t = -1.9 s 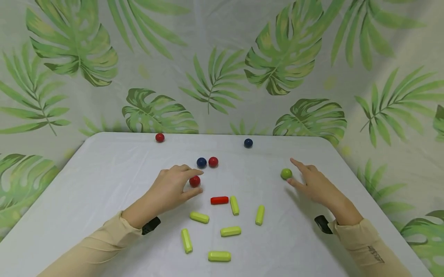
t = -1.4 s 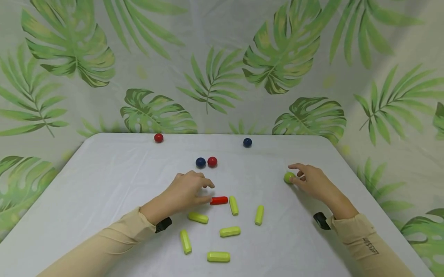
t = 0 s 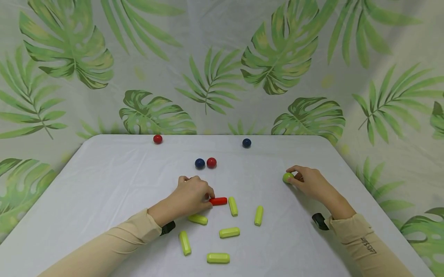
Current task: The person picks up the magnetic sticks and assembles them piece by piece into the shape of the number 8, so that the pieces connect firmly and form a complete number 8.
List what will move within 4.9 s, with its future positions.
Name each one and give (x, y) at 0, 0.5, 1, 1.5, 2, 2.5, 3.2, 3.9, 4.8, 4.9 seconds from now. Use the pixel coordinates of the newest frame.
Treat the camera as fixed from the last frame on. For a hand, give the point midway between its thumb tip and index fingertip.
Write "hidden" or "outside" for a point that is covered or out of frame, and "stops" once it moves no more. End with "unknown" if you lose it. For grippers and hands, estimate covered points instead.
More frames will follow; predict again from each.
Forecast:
lime green magnetic ball: (288, 178) (288, 178) (288, 178) (284, 174) (274, 173) (261, 173) (252, 174) stops
red magnetic stick: (219, 202) (218, 201) (218, 199) (219, 181) (228, 175) (234, 174) stops
left hand: (215, 202) (216, 202) (215, 199) (217, 183) (225, 176) (231, 174) (233, 175) (234, 175) (227, 164) (224, 160)
right hand: (288, 176) (289, 176) (289, 176) (284, 173) (274, 171) (261, 172) (252, 174) stops

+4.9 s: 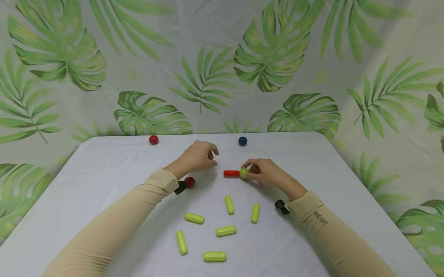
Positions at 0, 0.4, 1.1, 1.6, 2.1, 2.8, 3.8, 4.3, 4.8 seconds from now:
red magnetic ball: (189, 182) (189, 182) (189, 182) (189, 182) (189, 182) (205, 177) (218, 175) stops
left hand: (220, 159) (209, 153) (197, 159) (195, 172) (196, 182) (209, 176) (222, 174) stops

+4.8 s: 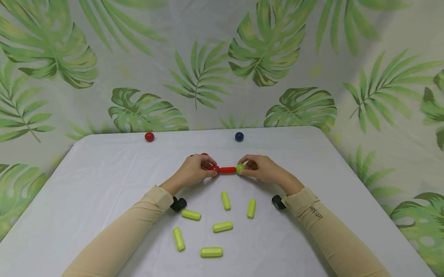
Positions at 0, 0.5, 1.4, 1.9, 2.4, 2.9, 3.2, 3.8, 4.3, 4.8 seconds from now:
lime green magnetic stick: (225, 201) (225, 201) (225, 201) (225, 201) (225, 201) (228, 200) (227, 201) (226, 200) (220, 191) (216, 187)
left hand: (220, 170) (220, 170) (218, 175) (232, 200) (233, 207) (227, 207) (229, 201) (228, 201) (222, 191) (217, 188)

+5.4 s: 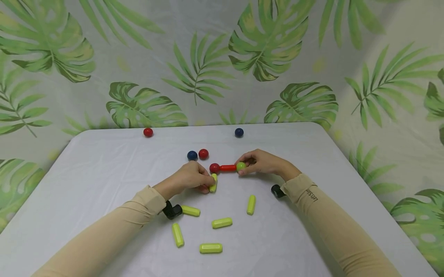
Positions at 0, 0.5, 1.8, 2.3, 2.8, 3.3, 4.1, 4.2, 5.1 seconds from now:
left hand: (216, 184) (215, 183) (217, 182) (217, 181) (214, 170) (218, 168) stops
right hand: (240, 169) (240, 169) (241, 170) (240, 170) (241, 170) (241, 171) (243, 147) (244, 141) (240, 135)

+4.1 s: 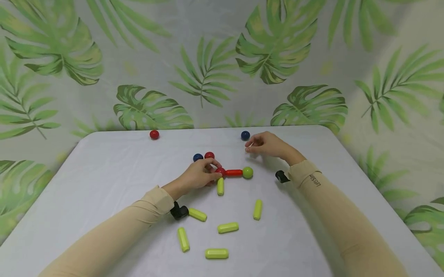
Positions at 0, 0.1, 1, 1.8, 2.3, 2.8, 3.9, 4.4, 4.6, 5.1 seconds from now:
dark blue magnetic ball: (245, 135) (245, 135) (246, 137) (249, 142) (249, 147) (245, 162) (229, 193) (223, 200) stops
right hand: (249, 150) (250, 144) (246, 137) (250, 143) (250, 148) (246, 163) (230, 195) (225, 202) stops

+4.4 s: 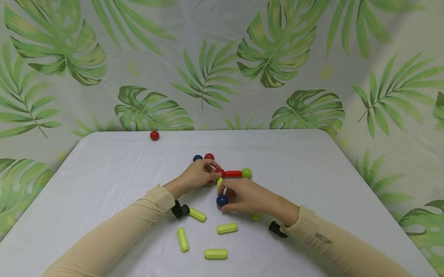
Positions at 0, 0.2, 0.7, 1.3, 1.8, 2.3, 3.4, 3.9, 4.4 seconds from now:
lime green magnetic stick: (228, 229) (228, 229) (228, 229) (228, 229) (228, 229) (228, 229) (228, 230) (231, 225) (236, 208)
left hand: (224, 172) (224, 172) (224, 173) (224, 173) (223, 174) (224, 191) (226, 199) stops
right hand: (225, 203) (224, 202) (224, 201) (226, 201) (230, 204) (235, 221) (237, 229) (240, 223) (244, 210)

